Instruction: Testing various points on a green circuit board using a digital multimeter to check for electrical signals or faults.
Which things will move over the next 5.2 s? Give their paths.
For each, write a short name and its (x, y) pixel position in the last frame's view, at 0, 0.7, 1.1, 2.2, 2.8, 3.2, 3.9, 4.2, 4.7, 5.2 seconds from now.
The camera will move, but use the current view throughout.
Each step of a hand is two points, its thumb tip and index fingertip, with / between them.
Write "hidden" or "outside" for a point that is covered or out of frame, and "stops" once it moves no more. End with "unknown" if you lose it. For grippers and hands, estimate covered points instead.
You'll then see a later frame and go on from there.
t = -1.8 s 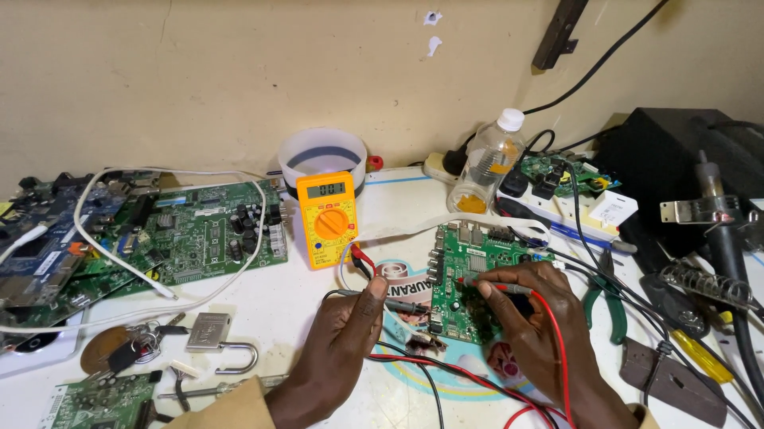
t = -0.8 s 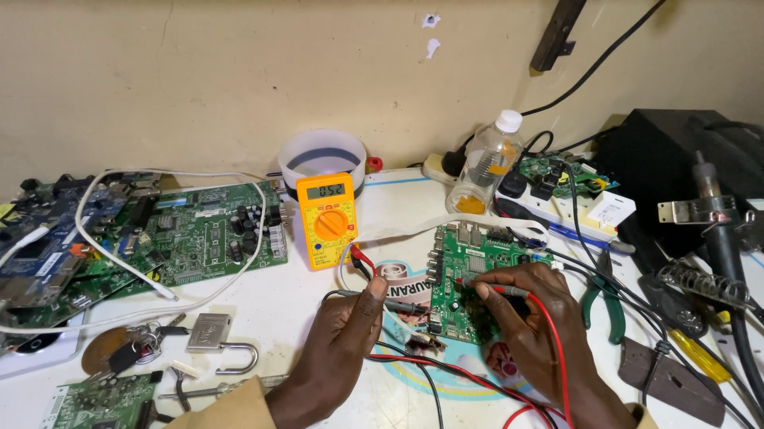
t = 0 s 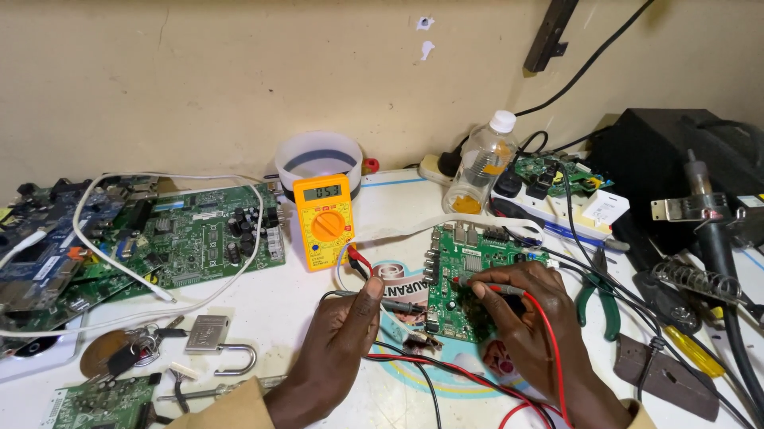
red multimeter probe: (497, 288) (494, 287) (493, 288) (491, 290) (493, 287) (492, 288) (513, 270) (504, 265) (498, 270) (494, 273)
right hand: (482, 289)/(472, 281) (478, 291)/(468, 281) (477, 291)/(465, 282) (475, 292)/(463, 284) (477, 290)/(465, 284) (477, 292)/(465, 285) (493, 267)/(486, 267) (484, 261)/(473, 270) (478, 267)/(471, 270) (477, 272)/(469, 274)

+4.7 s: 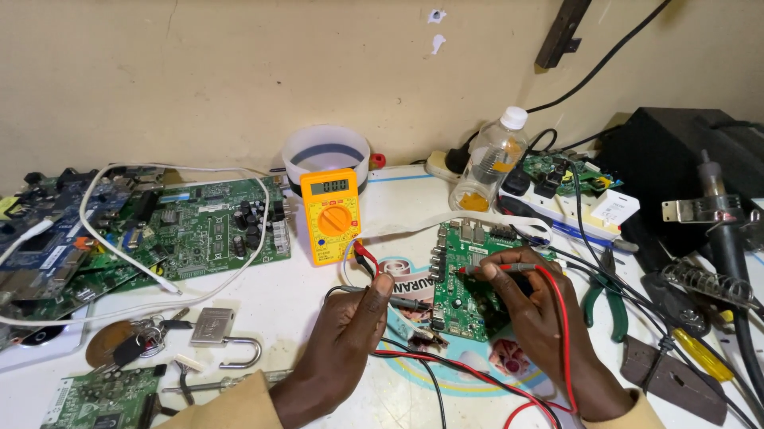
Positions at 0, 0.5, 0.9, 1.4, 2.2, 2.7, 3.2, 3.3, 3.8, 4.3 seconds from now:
red multimeter probe: (506, 268) (502, 272) (501, 273) (501, 274) (503, 275) (503, 275) (519, 278) (515, 280) (508, 282) (508, 283)
right hand: (486, 265)/(479, 268) (485, 271)/(477, 272) (485, 272)/(474, 271) (485, 273)/(473, 272) (485, 273)/(472, 271) (485, 274)/(474, 273) (503, 275)/(495, 275) (497, 277)/(490, 281) (491, 279)/(485, 284) (490, 280)/(484, 285)

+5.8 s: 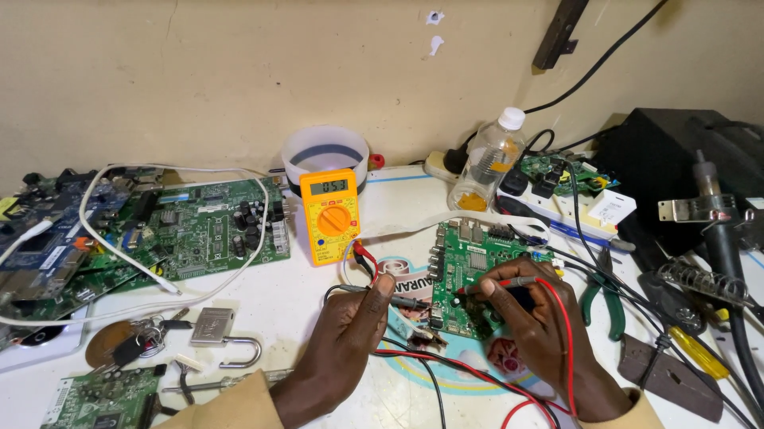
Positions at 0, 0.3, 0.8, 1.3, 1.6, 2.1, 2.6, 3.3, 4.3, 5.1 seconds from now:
red multimeter probe: (505, 284) (504, 283) (508, 279) (504, 279) (503, 280) (503, 282) (504, 282) (505, 283) (506, 280) (495, 262)
right hand: (484, 280)/(475, 289) (483, 281)/(473, 289) (490, 276)/(484, 284) (484, 277)/(480, 284) (484, 278)/(481, 285) (484, 280)/(480, 287) (488, 279)/(481, 288) (487, 278)/(481, 287) (490, 276)/(479, 286) (477, 259)/(481, 270)

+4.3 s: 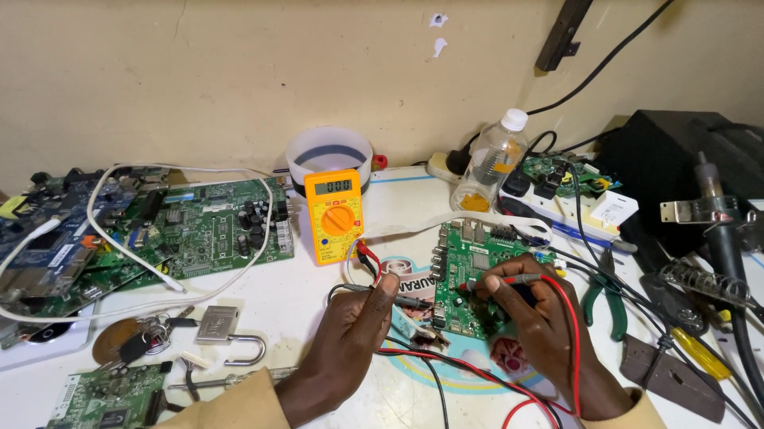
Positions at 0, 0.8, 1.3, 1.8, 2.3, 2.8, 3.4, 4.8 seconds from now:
red multimeter probe: (509, 280) (497, 263) (489, 268) (501, 280) stops
right hand: (493, 277)/(482, 287) (480, 260)/(483, 271) (458, 273)/(462, 277) (475, 280)/(469, 290) stops

